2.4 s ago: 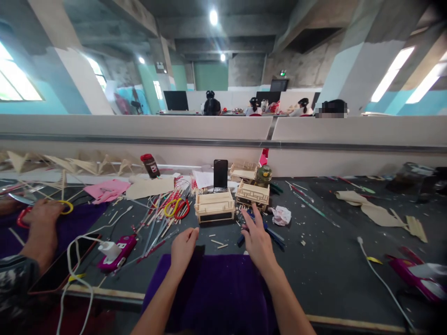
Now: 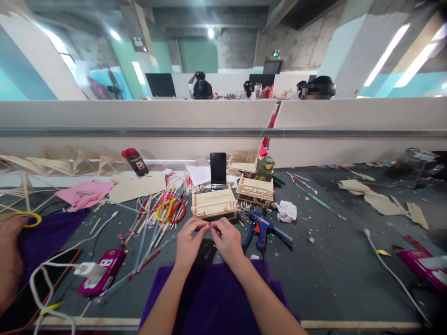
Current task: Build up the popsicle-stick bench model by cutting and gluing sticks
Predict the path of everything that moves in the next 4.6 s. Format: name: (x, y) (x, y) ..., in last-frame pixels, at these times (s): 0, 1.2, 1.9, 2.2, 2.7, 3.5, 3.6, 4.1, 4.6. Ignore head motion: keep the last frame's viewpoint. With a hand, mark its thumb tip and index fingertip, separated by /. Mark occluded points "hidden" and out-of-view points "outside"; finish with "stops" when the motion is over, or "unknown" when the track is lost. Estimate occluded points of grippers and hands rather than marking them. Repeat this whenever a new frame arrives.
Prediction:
blue hot glue gun: (264, 226) (270, 224) (249, 241) (249, 241) (249, 240) (250, 241) (250, 241) (252, 241) (274, 227)
short wooden stick piece: (210, 223) (218, 233) (218, 229) stops
left hand: (208, 225)/(209, 226) (216, 233)/(215, 232) (214, 229)/(215, 230) (215, 229)/(215, 232) (215, 230)/(216, 231) (216, 229)/(217, 231) (216, 229)/(217, 230) (217, 229)/(218, 231) (217, 228)/(215, 229)
right hand: (212, 227)/(208, 229) (266, 234)/(267, 232) (241, 253)/(243, 258) (241, 252)/(242, 253) (241, 254)/(242, 252) (243, 253)/(243, 252) (243, 253)/(243, 252) (244, 252)/(245, 254) (275, 227)/(269, 234)

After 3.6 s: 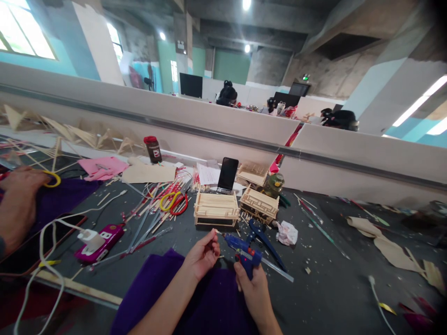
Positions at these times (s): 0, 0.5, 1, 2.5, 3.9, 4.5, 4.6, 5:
blue hot glue gun: (246, 252) (247, 252) (273, 244) (264, 242) stops
short wooden stick piece: (218, 232) (218, 232) (218, 232) (214, 219) hidden hidden hidden hidden
left hand: (214, 231)/(215, 233) (216, 231)/(216, 233) (216, 230)/(214, 230) (211, 222)/(213, 223) (196, 218)/(205, 191) (197, 214)/(212, 193) stops
right hand: (237, 262)/(236, 262) (238, 261)/(238, 263) (274, 245)/(266, 250) (219, 223)/(215, 224) (211, 215)/(209, 216) stops

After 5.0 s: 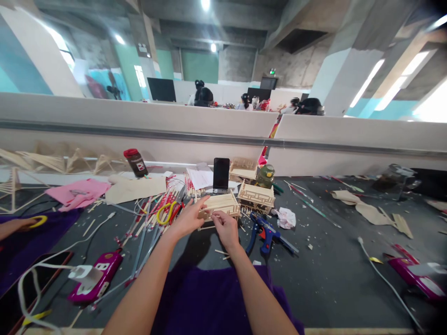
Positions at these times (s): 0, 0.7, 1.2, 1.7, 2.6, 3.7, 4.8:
left hand: (200, 220)/(212, 199) (200, 220)/(211, 199) (200, 220)/(211, 199) (200, 220)/(210, 200) (200, 220)/(211, 200) (194, 216)/(200, 199) (189, 226)/(191, 221)
right hand: (214, 216)/(210, 217) (213, 216)/(209, 217) (213, 217)/(209, 217) (213, 217)/(209, 218) (213, 217)/(208, 217) (221, 227)/(216, 224) (218, 230)/(214, 214)

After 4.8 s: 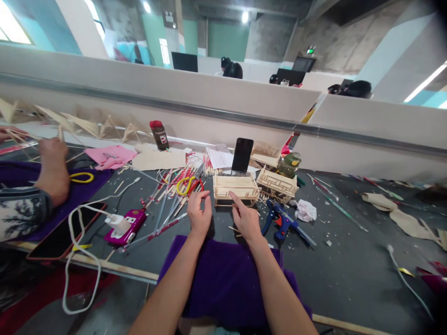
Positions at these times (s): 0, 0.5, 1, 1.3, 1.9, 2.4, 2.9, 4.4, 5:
right hand: (234, 207)/(231, 192) (233, 207)/(231, 192) (233, 207)/(230, 192) (234, 207)/(231, 192) (234, 208)/(230, 192) (234, 207)/(230, 192) (249, 201)/(247, 196) (271, 200)/(274, 187) (249, 207)/(245, 196)

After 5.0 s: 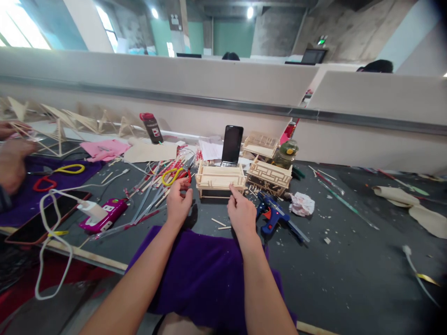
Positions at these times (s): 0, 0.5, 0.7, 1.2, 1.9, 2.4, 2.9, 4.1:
left hand: (190, 189)/(189, 180) (194, 193)/(195, 181) (196, 195)/(199, 183) (200, 194)/(200, 182) (201, 194)/(200, 182) (185, 185)/(186, 180) (183, 183)/(182, 178) (184, 183)/(178, 173)
right hand: (233, 198)/(230, 186) (240, 195)/(250, 182) (238, 196)/(245, 184) (238, 197)/(242, 188) (238, 197)/(244, 187) (244, 191)/(246, 187) (204, 206)/(210, 218) (192, 218)/(199, 225)

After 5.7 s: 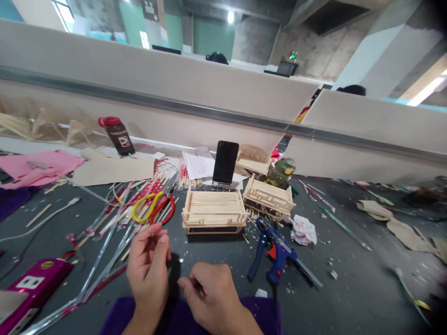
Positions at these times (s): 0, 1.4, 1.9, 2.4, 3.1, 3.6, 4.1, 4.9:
popsicle-stick bench model: (214, 210) (214, 210) (214, 210) (214, 210) (215, 213) (215, 214) (215, 216) (217, 222)
thin wooden stick piece: (214, 270) (214, 270) (214, 270) (214, 270) (211, 269) (210, 269) (205, 253) (200, 249)
left hand: (166, 236)/(160, 226) outside/(298, 306) (230, 268)/(268, 268) (141, 215)/(157, 206) (184, 230)/(189, 200) (188, 226)/(190, 197) (188, 227)/(192, 199) (187, 225)/(188, 207)
right hand: (183, 277)/(190, 291) (297, 254)/(273, 226) unknown

